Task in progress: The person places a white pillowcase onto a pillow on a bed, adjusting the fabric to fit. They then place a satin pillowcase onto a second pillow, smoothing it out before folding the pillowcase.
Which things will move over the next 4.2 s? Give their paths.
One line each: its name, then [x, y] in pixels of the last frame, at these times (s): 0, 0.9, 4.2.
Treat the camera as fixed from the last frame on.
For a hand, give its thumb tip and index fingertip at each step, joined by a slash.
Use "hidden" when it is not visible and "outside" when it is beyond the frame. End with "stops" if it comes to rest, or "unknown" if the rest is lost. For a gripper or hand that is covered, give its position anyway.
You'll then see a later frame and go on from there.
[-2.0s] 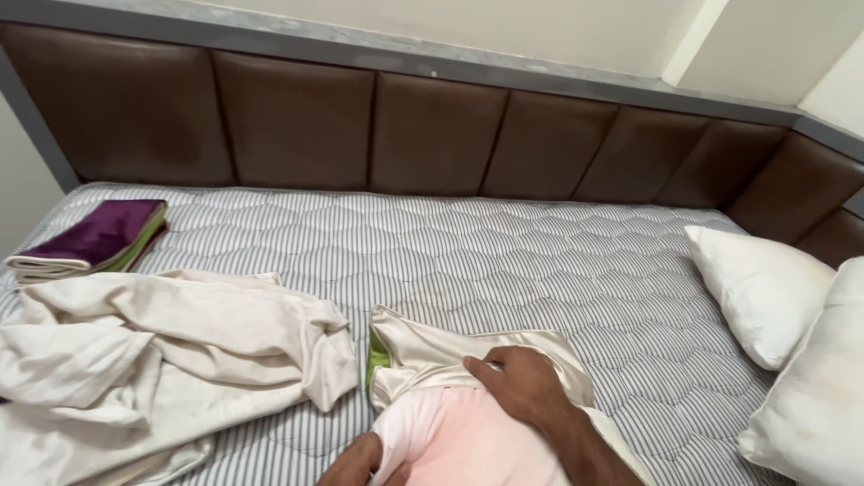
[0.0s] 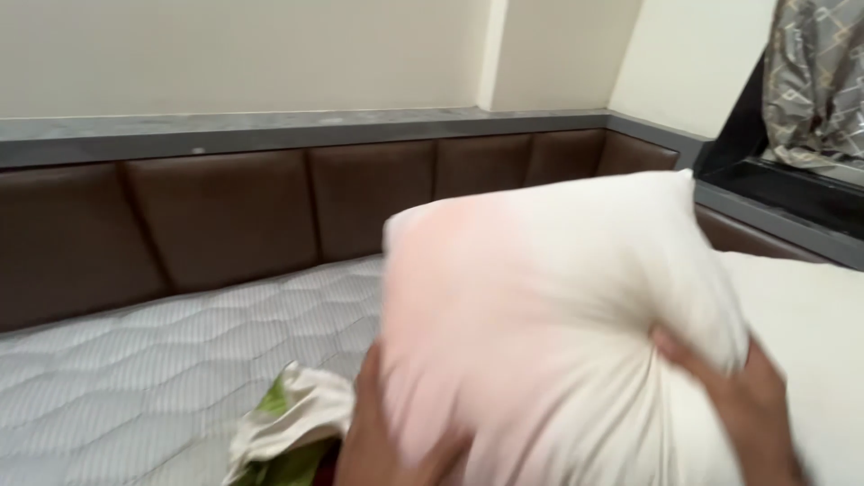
pink and white pillow: [553, 331] [711, 272] [403, 374]
cream satin pillowcase: [290, 425] [389, 472] outside
left hand: [472, 481]/[423, 407] [363, 470]/[344, 417] outside
right hand: [665, 347]/[689, 323] [756, 350]/[745, 288] outside

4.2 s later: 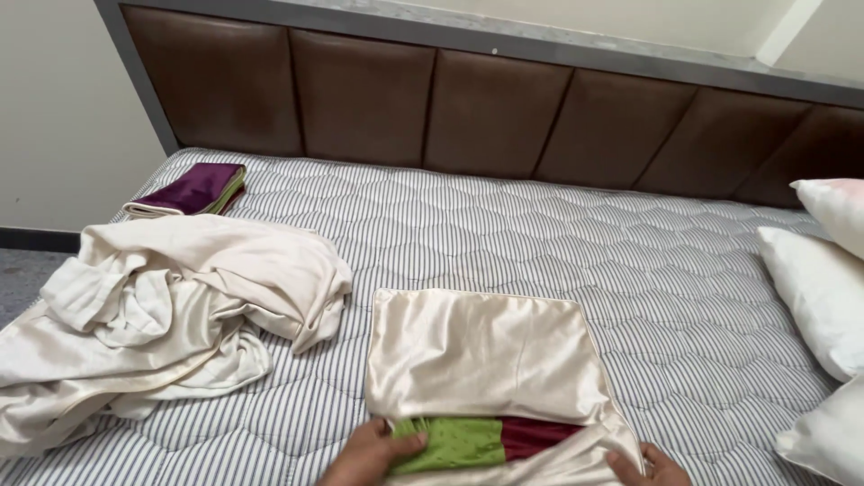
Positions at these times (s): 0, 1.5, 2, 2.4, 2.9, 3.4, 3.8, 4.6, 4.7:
cream satin pillowcase: [489, 392] [463, 373] [468, 377] [464, 368] [461, 377] [468, 406] [462, 399] [508, 397] [506, 394]
left hand: [419, 436]/[408, 420] [336, 369]/[335, 385] [384, 450]/[418, 397] [404, 424]/[402, 416] [416, 424]/[394, 437] [385, 426]/[386, 405] [383, 470]/[361, 401] [397, 444]/[392, 442] [389, 431]/[390, 427]

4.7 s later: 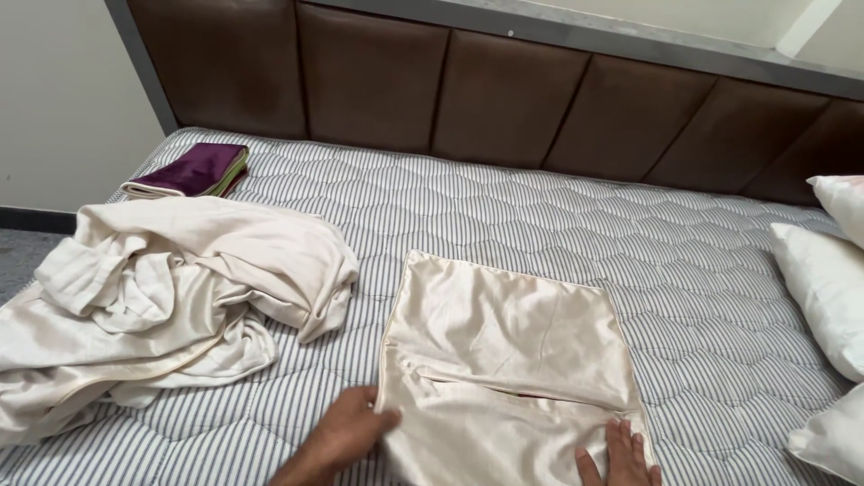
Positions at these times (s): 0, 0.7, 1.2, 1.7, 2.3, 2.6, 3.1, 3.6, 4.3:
cream satin pillowcase: [510, 378] [487, 389] [487, 388] [486, 385] [486, 388] [487, 385] [486, 386] [487, 391] [483, 393]
left hand: [396, 414]/[396, 410] [339, 450]/[335, 411] [379, 394]/[364, 371] [417, 422]/[387, 356] [417, 392]/[389, 339] [416, 394]/[385, 340] [416, 395]/[385, 341] [445, 424]/[440, 367] [421, 432]/[432, 418]
right hand: [581, 453]/[618, 424] [568, 443]/[592, 406] [565, 442]/[581, 403] [572, 434]/[588, 403] [575, 435]/[597, 412] [575, 433]/[596, 409] [575, 431]/[594, 402] [549, 441]/[583, 407] [560, 458]/[555, 418]

